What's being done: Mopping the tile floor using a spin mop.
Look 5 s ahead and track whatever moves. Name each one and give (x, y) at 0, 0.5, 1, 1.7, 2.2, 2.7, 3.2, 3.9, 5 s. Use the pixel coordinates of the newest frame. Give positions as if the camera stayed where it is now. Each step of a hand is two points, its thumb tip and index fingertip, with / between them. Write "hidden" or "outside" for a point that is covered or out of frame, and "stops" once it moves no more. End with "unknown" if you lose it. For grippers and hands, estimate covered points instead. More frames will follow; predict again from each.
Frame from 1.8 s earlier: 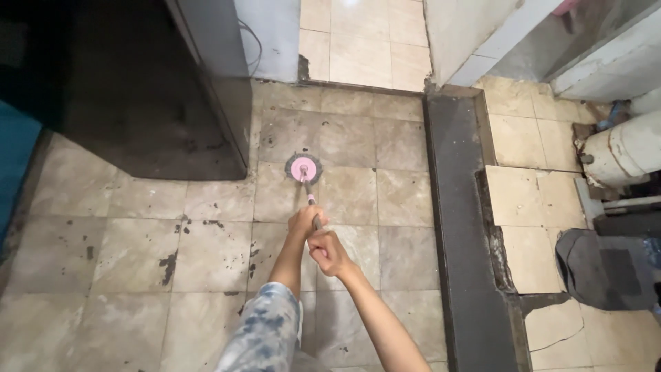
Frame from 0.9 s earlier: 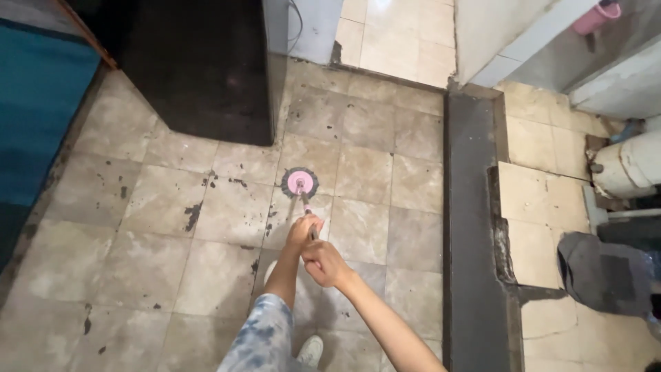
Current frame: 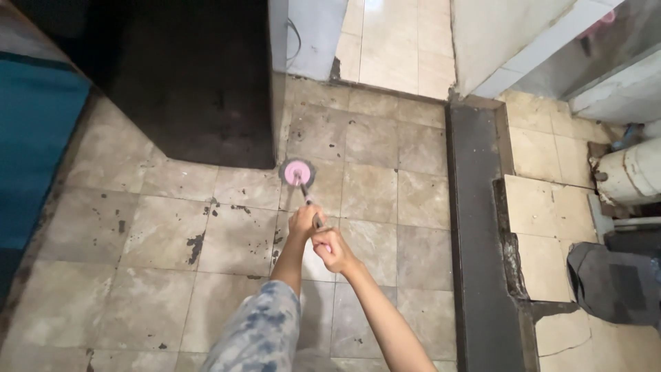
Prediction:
pink spin mop: (304, 189) (303, 262) (303, 178) (306, 156) (264, 272) (246, 252) (244, 195) (216, 340) (191, 214)
left hand: (324, 218)/(321, 217) (329, 269)/(322, 269) (326, 200)/(321, 204) (324, 198)/(314, 195) (300, 284)/(290, 279) (283, 263)/(274, 266) (275, 231)/(270, 231) (256, 349)/(247, 346) (222, 242)/(221, 244)
right hand: (317, 248)/(322, 249) (315, 327)/(324, 325) (320, 238)/(324, 239) (307, 226)/(314, 225) (274, 352)/(285, 346) (253, 316)/(262, 316) (237, 271)/(245, 271) outside (157, 297)/(169, 297)

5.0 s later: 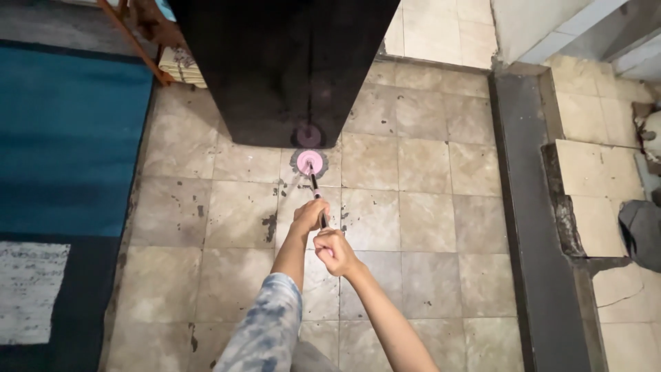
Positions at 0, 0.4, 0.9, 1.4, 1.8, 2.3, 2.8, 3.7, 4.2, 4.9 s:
pink spin mop: (314, 183) (297, 267) (286, 298) (288, 198) (278, 200) (233, 313) (227, 270) (223, 241) (238, 303) (281, 195)
left hand: (329, 211)/(327, 213) (323, 289)/(318, 282) (314, 309)/(306, 310) (313, 225)/(311, 228) (300, 236)/(296, 233) (277, 318)/(268, 319) (273, 276)/(267, 280) (263, 257)/(261, 261) (286, 312)/(279, 311) (300, 226)/(301, 229)
right hand: (320, 254)/(327, 254) (314, 357)/(323, 353) outside (299, 282)/(305, 280) (278, 291)/(287, 288) outside (243, 361)/(255, 356) (225, 339)/(237, 336) outside (267, 292)/(274, 291)

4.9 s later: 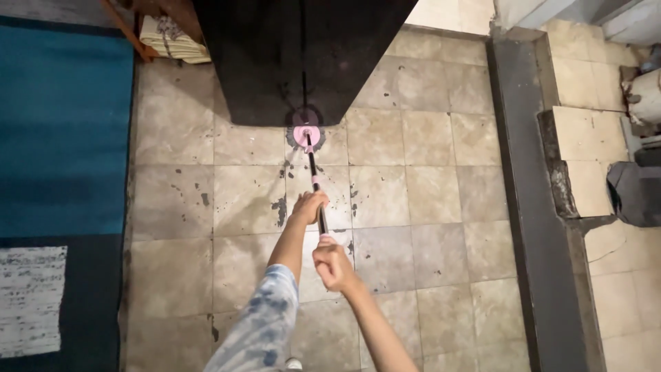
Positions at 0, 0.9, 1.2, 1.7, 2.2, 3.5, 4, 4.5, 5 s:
pink spin mop: (313, 167) (253, 302) (241, 229) (223, 184) (197, 322) (157, 193) (149, 231) (136, 146) (151, 66)
left hand: (327, 199)/(327, 203) (302, 287)/(288, 298) (285, 244)/(271, 251) (264, 205)/(255, 209) (259, 312)/(249, 314) (211, 224)/(207, 221) (193, 244)/(195, 251) (184, 176)/(178, 186) (179, 124)/(178, 88)
right hand: (320, 267)/(327, 266) outside (259, 341)/(268, 336) (226, 263)/(240, 266) outside (143, 291)/(157, 292) (127, 313)/(138, 313) (105, 228)/(124, 231) (149, 107)/(157, 121)

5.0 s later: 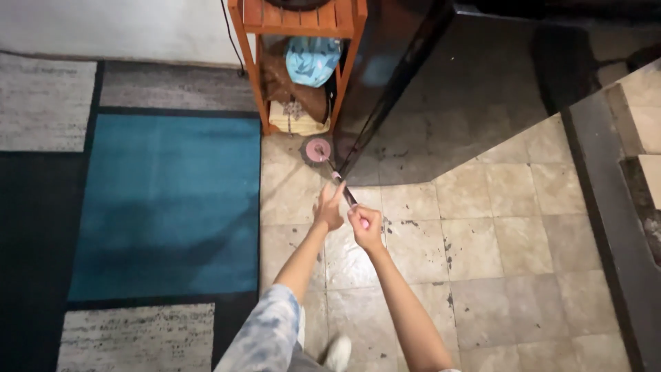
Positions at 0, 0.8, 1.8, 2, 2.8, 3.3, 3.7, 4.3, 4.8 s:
pink spin mop: (334, 173) (312, 206) (275, 203) (264, 213) (270, 222) (293, 204) (303, 179) (318, 177) (294, 218)
left hand: (340, 212)/(343, 184) (344, 247)/(344, 247) (311, 237)/(303, 238) (305, 243)/(293, 247) (311, 247)/(298, 252) (328, 235)/(321, 237) (328, 210)/(321, 211) (344, 212)/(338, 211) (336, 235)/(330, 241)
right hand: (349, 213)/(355, 224) (339, 275)/(355, 281) (293, 273)/(311, 273) (281, 287)/(301, 286) (288, 287)/(309, 288) (312, 268)/(331, 272) (311, 248)/(325, 253) (326, 230)/(339, 239) (317, 259)/(336, 262)

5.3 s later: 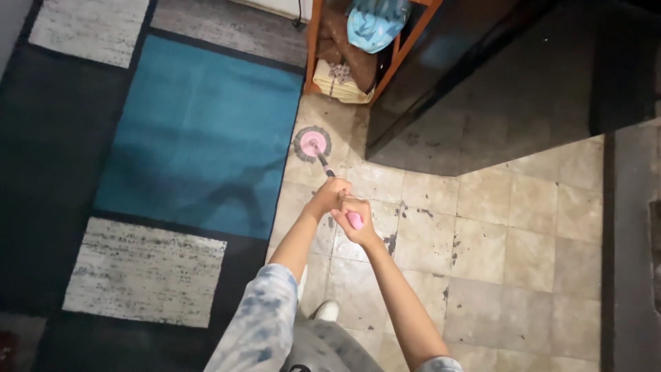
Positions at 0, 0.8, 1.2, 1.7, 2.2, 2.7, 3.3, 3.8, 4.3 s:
pink spin mop: (323, 162) (312, 342) (303, 308) (300, 201) (298, 290) (307, 322) (336, 207) (346, 287) (372, 363)
left hand: (352, 193)/(343, 195) (346, 347)/(339, 342) (333, 308)/(332, 299) (308, 234)/(312, 231) (330, 297)/(319, 295) (332, 324)/(320, 326) (350, 232)/(345, 232) (363, 292)/(359, 293) (390, 357)/(379, 356)
right hand: (331, 211)/(347, 220) outside (307, 364)/(329, 368) (284, 283)/(300, 294) (306, 350)/(320, 362) outside (331, 276)/(342, 290) (351, 371)/outside outside

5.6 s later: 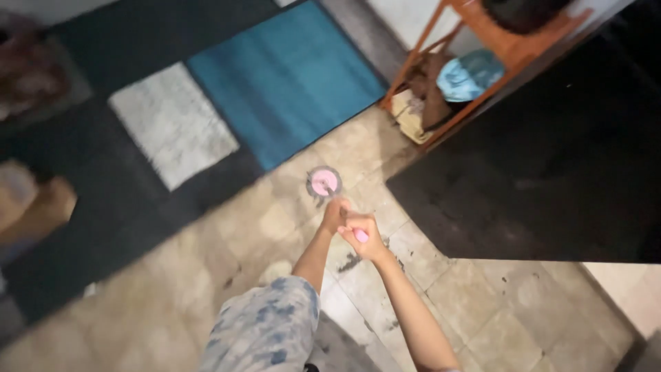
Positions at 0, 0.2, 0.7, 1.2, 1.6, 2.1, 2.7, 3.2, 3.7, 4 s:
pink spin mop: (328, 191) (296, 245) (262, 261) (257, 231) (321, 305) (327, 326) (246, 251) (277, 320) (295, 364) (258, 314)
left hand: (354, 213)/(347, 209) (328, 253)/(321, 252) (294, 267)/(290, 270) (290, 241)/(288, 241) (349, 302)/(344, 302) (352, 317)/(343, 318) (282, 259)/(281, 259) (314, 305)/(311, 305) (311, 339)/(315, 344) (287, 301)/(291, 308)
right hand: (338, 228)/(354, 234) (322, 304)/(339, 304) (287, 338)/(297, 338) (279, 290)/(294, 291) outside outside (282, 326)/(294, 324) outside outside outside

